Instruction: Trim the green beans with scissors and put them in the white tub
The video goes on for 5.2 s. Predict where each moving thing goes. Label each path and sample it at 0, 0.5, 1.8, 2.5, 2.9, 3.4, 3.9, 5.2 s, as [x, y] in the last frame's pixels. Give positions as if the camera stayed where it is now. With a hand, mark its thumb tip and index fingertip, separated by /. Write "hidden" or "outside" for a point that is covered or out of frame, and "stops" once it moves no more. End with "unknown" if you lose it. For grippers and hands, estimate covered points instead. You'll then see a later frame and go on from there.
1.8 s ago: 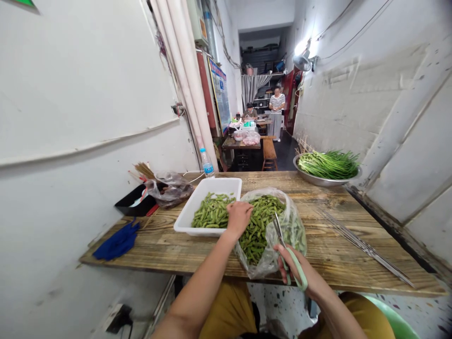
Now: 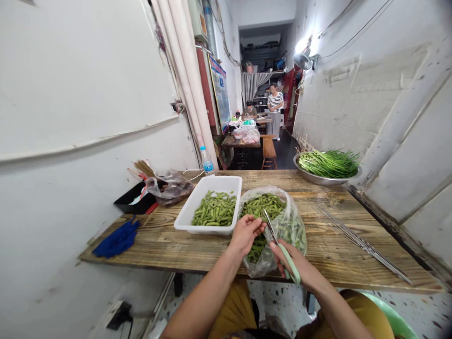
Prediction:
scissors with pale green handles: [278, 245] [283, 242] [283, 250] [285, 247] [288, 245] [289, 249] [282, 248] [283, 247]
green bean pod: [260, 223] [236, 209] hidden hidden hidden hidden hidden hidden
left hand: [263, 219]/[255, 220] [242, 210]/[238, 209] [270, 229]/[267, 232] [272, 226]/[266, 227] [238, 209]/[237, 203] [266, 217]/[268, 215] [268, 226]/[268, 224] [270, 226]/[264, 231]
right hand: [269, 243]/[275, 255] [273, 241]/[276, 251] [273, 254]/[277, 259] [275, 246]/[280, 258] [280, 243]/[277, 249] [281, 249]/[277, 253] [274, 252]/[274, 243] [273, 249]/[272, 251]

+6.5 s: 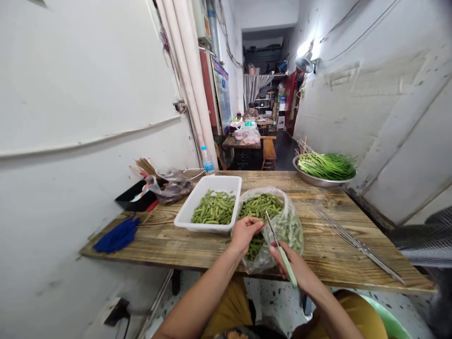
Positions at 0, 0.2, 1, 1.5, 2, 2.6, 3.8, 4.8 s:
scissors with pale green handles: [279, 246] [278, 247] [278, 248] [278, 247] [280, 253] [300, 263] [284, 250] [291, 254]
green bean pod: hidden hidden hidden hidden hidden [261, 214] [262, 224] hidden
left hand: [264, 223]/[261, 222] [267, 223]/[264, 224] [261, 227]/[263, 226] [262, 227]/[266, 229] [228, 209]/[226, 198] [262, 216]/[263, 214] [263, 219]/[256, 221] [260, 231]/[260, 227]
right hand: [270, 249]/[269, 250] [269, 251]/[269, 251] [272, 252]/[269, 244] [271, 251]/[270, 240] [274, 245]/[272, 256] [291, 263]/[286, 258] [276, 254]/[275, 249] [283, 252]/[282, 266]

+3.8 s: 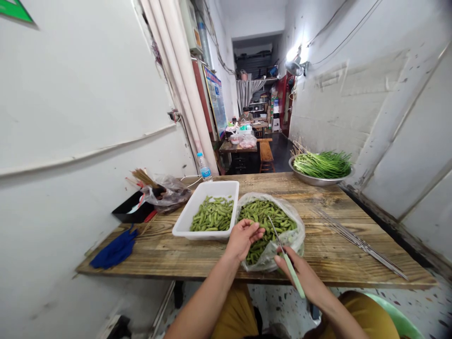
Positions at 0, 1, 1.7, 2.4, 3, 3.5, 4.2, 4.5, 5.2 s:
scissors with pale green handles: [284, 252] [290, 256] [280, 259] [282, 259] [280, 257] [288, 257] [282, 260] stops
left hand: [260, 222]/[254, 225] [259, 234]/[259, 231] [265, 235]/[265, 236] [263, 235]/[261, 234] [268, 236]/[264, 235] [238, 220]/[242, 214] [266, 237]/[266, 240] stops
right hand: [276, 257]/[274, 252] [282, 254]/[282, 269] [275, 265]/[271, 251] [274, 266]/[275, 266] [270, 258]/[272, 268] [280, 256]/[274, 259] [275, 267]/[276, 249] [274, 267]/[273, 255] [274, 266]/[276, 247]

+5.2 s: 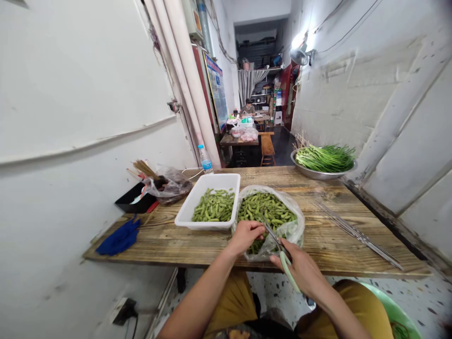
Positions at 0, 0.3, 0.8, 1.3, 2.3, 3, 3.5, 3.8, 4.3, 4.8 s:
scissors with pale green handles: [281, 250] [283, 250] [284, 248] [286, 250] [285, 245] [281, 248] [290, 245] [294, 247] [290, 248] [285, 249]
green bean pod: [263, 229] [264, 228] [240, 212] hidden hidden hidden hidden hidden hidden hidden
green bean pod: hidden hidden hidden hidden [258, 217] [265, 224] hidden hidden hidden hidden
left hand: [267, 228]/[268, 234] [265, 228]/[266, 237] [241, 213]/[244, 213] [253, 213]/[258, 215] [259, 216]/[260, 213] [270, 228]/[268, 222] [248, 206]/[249, 205] [270, 216]/[266, 215] [269, 224]/[270, 228] [270, 226]/[268, 225]
right hand: [274, 256]/[277, 238] [277, 254]/[278, 238] [279, 251]/[279, 247] [279, 255]/[276, 243] [278, 250]/[278, 246] [273, 250]/[275, 245] [281, 246]/[282, 237] [285, 250]/[286, 241] [284, 249]/[286, 242] [278, 251]/[279, 252]

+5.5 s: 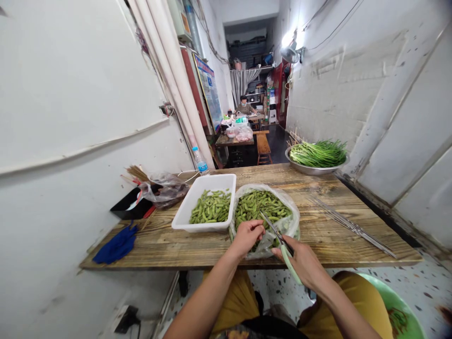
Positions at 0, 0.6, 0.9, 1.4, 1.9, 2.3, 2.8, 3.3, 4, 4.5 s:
scissors with pale green handles: [282, 244] [298, 251] [306, 251] [288, 241] [284, 242] [282, 240] [280, 240] [282, 243] [287, 243] [284, 245]
green bean pod: hidden hidden hidden [265, 221] [264, 223] [254, 216] [258, 224] [257, 227] hidden hidden
left hand: [265, 228]/[269, 232] [256, 215]/[259, 211] [276, 222]/[276, 221] [267, 221]/[267, 218] [266, 223]/[266, 220] [259, 218]/[259, 217] [261, 226]/[256, 236] [263, 231]/[265, 236] [258, 222]/[259, 221] [264, 219]/[263, 221]
right hand: [275, 248]/[276, 242] [292, 254]/[293, 259] [299, 255]/[301, 247] [281, 243]/[283, 240] [277, 243]/[279, 246] [275, 244]/[278, 244] [274, 249]/[277, 236] [277, 251]/[278, 238] [283, 248]/[284, 237] [278, 249]/[280, 241]

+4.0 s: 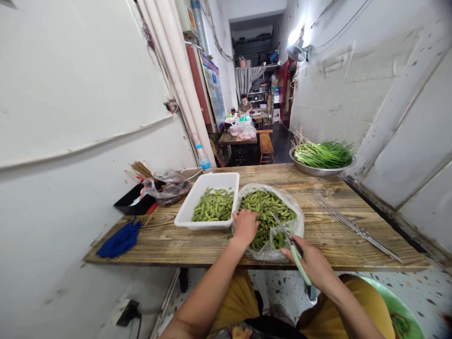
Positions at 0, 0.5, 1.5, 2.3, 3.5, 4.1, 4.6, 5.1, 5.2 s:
left hand: [261, 222]/[262, 221] [268, 220]/[267, 221] [264, 221]/[262, 221] [251, 202]/[252, 202] [252, 209]/[253, 209] [264, 219]/[264, 214] [268, 223]/[266, 220] [269, 226]/[266, 224] [268, 226]/[266, 224]
right hand: [287, 250]/[288, 238] [282, 251]/[283, 243] [276, 247]/[278, 251] [285, 254]/[284, 247] [284, 256]/[283, 249] [281, 247]/[280, 241] [277, 248]/[276, 243] [276, 248]/[275, 244] [276, 247]/[275, 248]

